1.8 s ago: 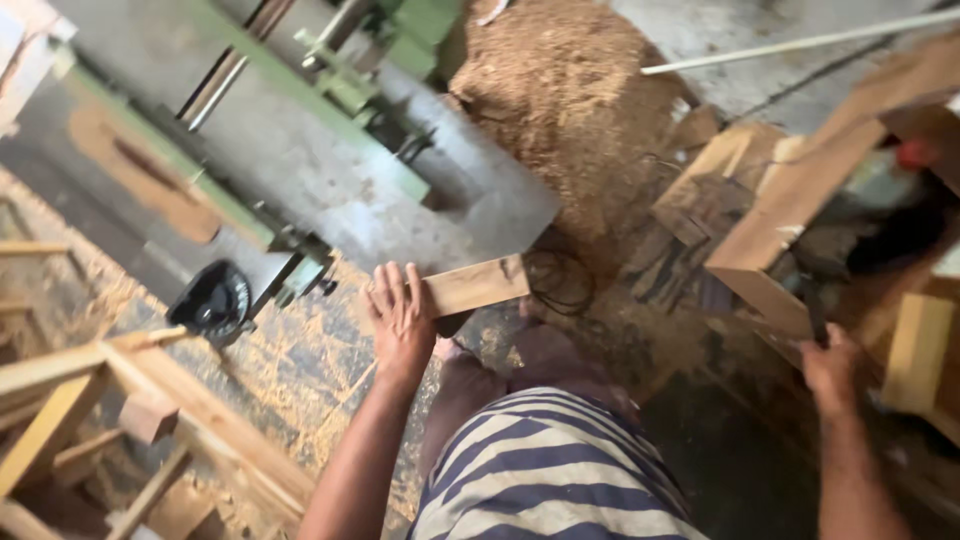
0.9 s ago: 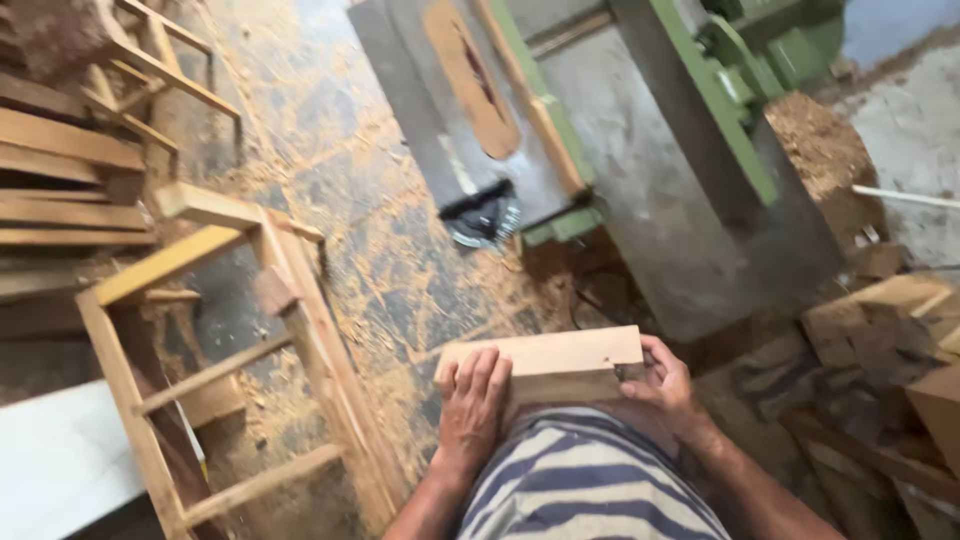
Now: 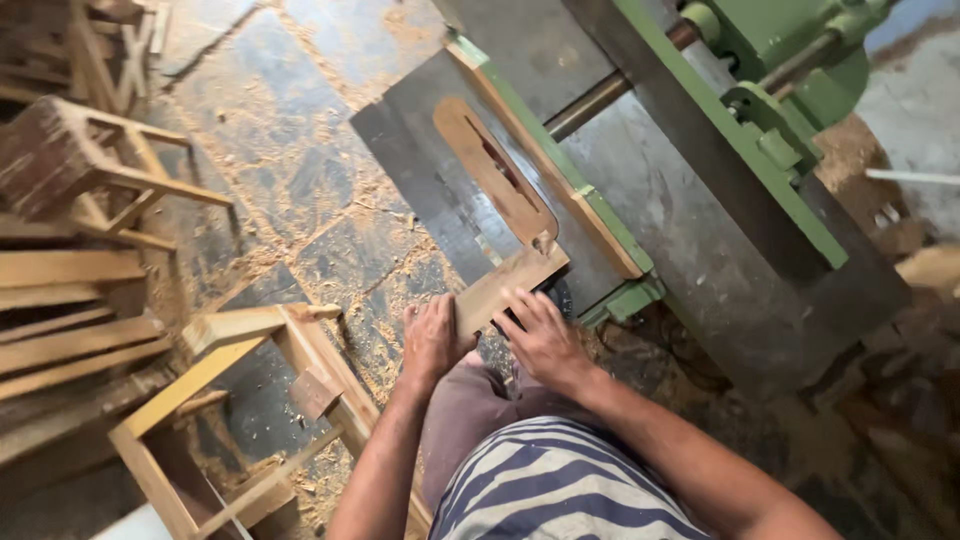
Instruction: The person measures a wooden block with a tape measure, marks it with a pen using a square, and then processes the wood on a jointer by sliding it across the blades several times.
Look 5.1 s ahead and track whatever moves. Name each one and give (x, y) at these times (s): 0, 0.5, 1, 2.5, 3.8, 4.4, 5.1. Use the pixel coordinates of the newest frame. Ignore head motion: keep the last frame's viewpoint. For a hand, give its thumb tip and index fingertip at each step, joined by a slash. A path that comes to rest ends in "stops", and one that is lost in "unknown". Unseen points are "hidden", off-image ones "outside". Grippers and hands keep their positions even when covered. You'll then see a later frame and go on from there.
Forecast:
wooden block: (495, 295) (498, 279) (500, 266) (491, 256) (490, 253) (484, 244) (487, 237)
black miter gauge: (549, 282) (545, 274) hidden hidden hidden (477, 284) (513, 248)
left hand: (471, 336)/(454, 297) (494, 323)/(471, 280) (486, 304)/(460, 256) (457, 281)/(458, 245) (458, 277)/(458, 242) (456, 284)/(452, 234) (458, 286)/(449, 232)
right hand: (510, 343)/(498, 312) (511, 317)/(501, 293) (516, 301)/(500, 280) (509, 301)/(499, 266) (507, 298)/(499, 262) (495, 284)/(490, 255) (492, 268)/(480, 242)

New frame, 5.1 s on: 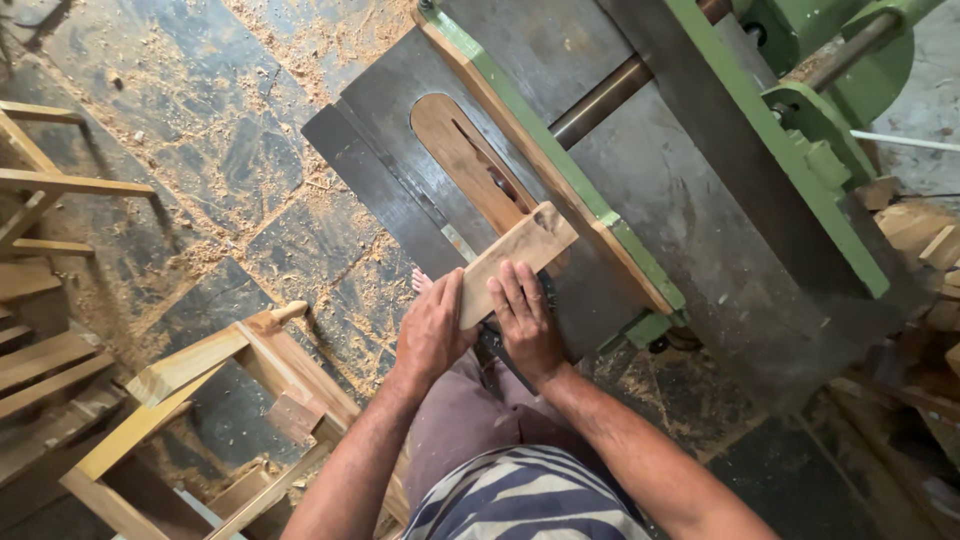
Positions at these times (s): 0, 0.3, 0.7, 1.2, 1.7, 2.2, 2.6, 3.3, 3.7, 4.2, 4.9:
wooden block: (502, 270) (502, 265) (503, 262) (500, 262) (498, 257) (496, 255) (496, 252) (430, 157) (397, 166) (360, 369) (475, 371)
black miter gauge: (540, 293) (538, 291) (536, 291) (536, 289) (532, 286) (531, 283) (525, 281) (450, 205) (441, 202) (481, 267) (563, 379)
left hand: (472, 334)/(455, 269) (472, 327)/(455, 266) (471, 326)/(452, 263) (471, 325)/(450, 263) (469, 321)/(448, 259) (467, 319)/(448, 257) (461, 314)/(445, 248) (406, 225)/(383, 163) (376, 227)/(345, 167) (343, 423)/(336, 364) (435, 380)/(457, 375)
right hand: (510, 307)/(495, 279) (507, 304)/(493, 275) (505, 301)/(492, 272) (501, 299)/(489, 271) (498, 296)/(487, 267) (498, 294)/(487, 265) (496, 290)/(485, 260) (445, 195)/(418, 162) (440, 230)/(421, 201) (489, 296)/(480, 279) (570, 415)/(568, 395)

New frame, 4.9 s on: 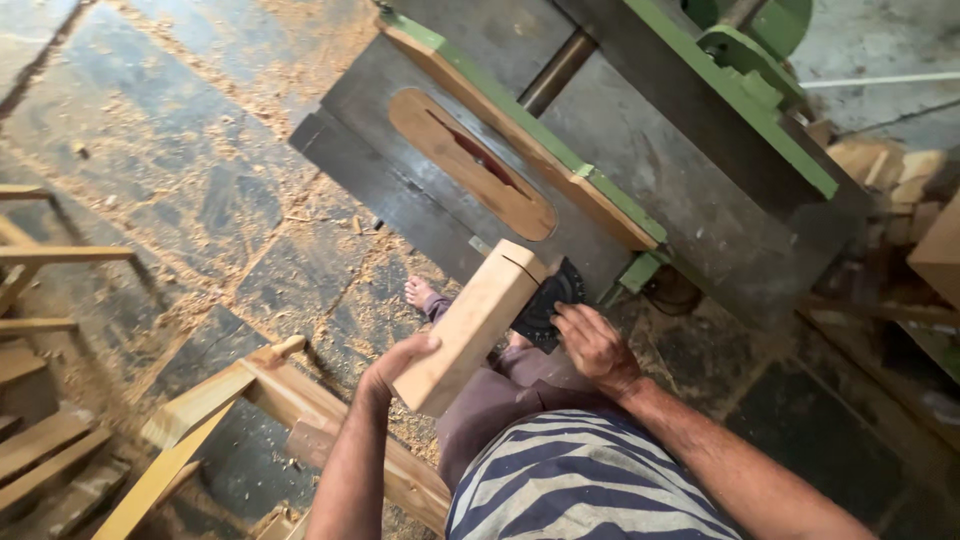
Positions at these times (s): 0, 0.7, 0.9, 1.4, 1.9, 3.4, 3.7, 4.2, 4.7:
wooden block: (470, 327) (512, 301) (509, 300) (510, 280) (503, 268) (496, 253) stops
black miter gauge: (550, 305) (569, 286) (565, 287) (559, 288) (525, 260) hidden hidden hidden hidden
left hand: (433, 340)/(455, 338) (518, 367)/(474, 304) (523, 342)/(478, 296) (516, 327)/(473, 280) (508, 313)/(470, 263) (493, 301)/(457, 256) stops
right hand: (566, 337)/(559, 317) (519, 340)/(514, 307) (530, 328)/(519, 303) (527, 303)/(517, 284) (522, 295)/(516, 271) (512, 293)/(505, 268) stops

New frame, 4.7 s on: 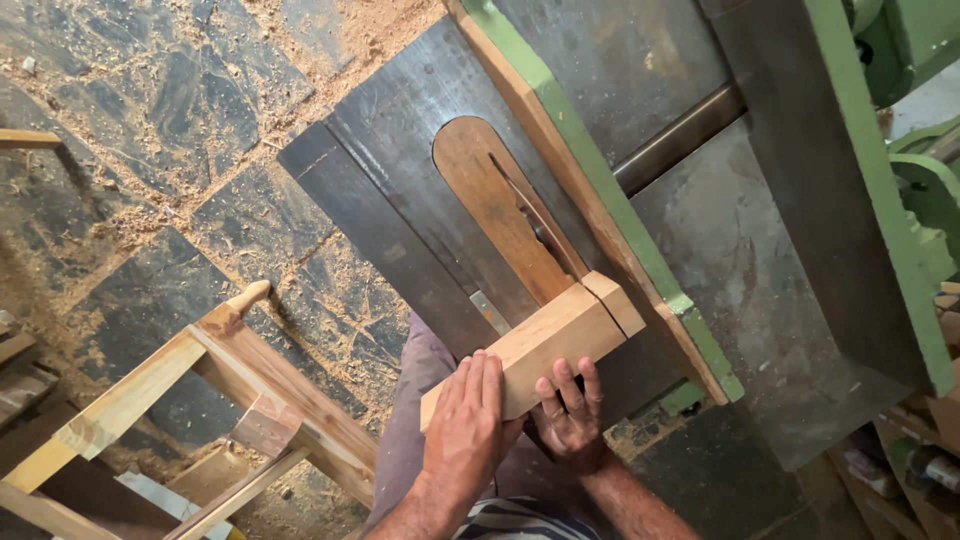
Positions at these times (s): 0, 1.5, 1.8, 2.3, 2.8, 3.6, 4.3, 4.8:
wooden block: (534, 348) (506, 330) (488, 309) (481, 311) (539, 420) (369, 527) (429, 507) (438, 519)
black miter gauge: hidden (567, 436) (534, 423) (516, 432) outside stops
small wood offcut: hidden hidden (592, 331) (592, 331) (592, 331) (607, 353) (628, 388) (626, 409)
left hand: (514, 419)/(491, 354) (475, 388)/(448, 326) (461, 370)/(427, 317) (450, 369)/(421, 328) (510, 463)/(492, 433) outside/(346, 523) outside/(400, 500) outside/(385, 519)
right hand: (537, 397)/(544, 379) (502, 376)/(497, 354) (484, 352)/(479, 328) (493, 382)/(490, 368) (548, 484)/(555, 471) (642, 328)/(624, 280) (613, 388)/(635, 366) (646, 391)/(627, 359)

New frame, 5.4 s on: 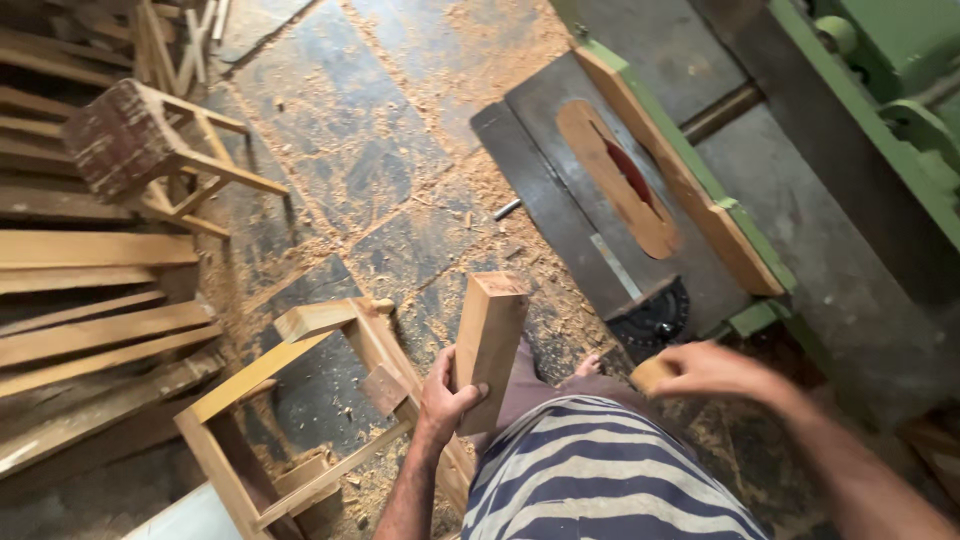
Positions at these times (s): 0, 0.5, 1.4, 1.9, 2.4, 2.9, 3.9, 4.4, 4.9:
wooden block: (489, 353) (478, 364) (544, 291) (584, 286) (577, 287) (574, 278) (564, 255) stops
black miter gauge: (651, 318) (651, 318) (651, 318) (645, 322) (665, 306) (674, 279) (658, 270) stops
small wood offcut: (651, 375) (322, 177) hidden hidden hidden hidden hidden hidden hidden
left hand: (483, 387)/(470, 344) (452, 391)/(492, 355) (541, 334)/(524, 289) (577, 328)/(553, 267) (560, 324)/(542, 269) (544, 323)/(535, 264) (538, 302)/(528, 244) (534, 299)/(516, 240) (533, 297)/(514, 239)
right hand: (653, 393)/(658, 371) (501, 383)/(487, 331) (564, 361)/(576, 331) (587, 356)/(609, 323) (575, 323)/(583, 291) (583, 313)/(583, 280) (570, 291)/(571, 259) (571, 284)/(572, 254) (572, 282)/(573, 253)

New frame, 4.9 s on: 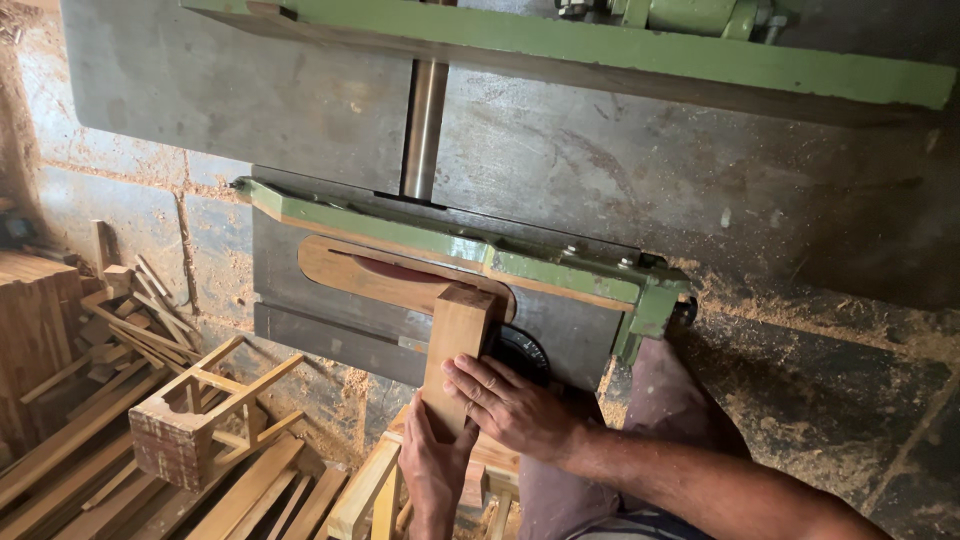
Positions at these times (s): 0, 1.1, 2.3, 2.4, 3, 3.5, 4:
wooden block: (456, 361) (448, 360) (355, 344) (361, 348) (446, 375) (443, 371) (428, 359)
black miter gauge: (514, 357) (508, 362) (402, 351) (409, 354) (498, 387) (502, 375) (485, 365)
left hand: (479, 421)/(414, 392) (467, 419)/(411, 390) (379, 396)/(340, 381) (383, 399)/(344, 383) (468, 429)/(413, 401) (465, 427)/(410, 397) (445, 415)/(393, 389)
right hand: (479, 407)/(453, 381) (469, 404)/(443, 381) (373, 379)/(348, 362) (378, 379)/(351, 364) (467, 417)/(439, 394) (466, 414)/(442, 393) (448, 403)/(424, 382)

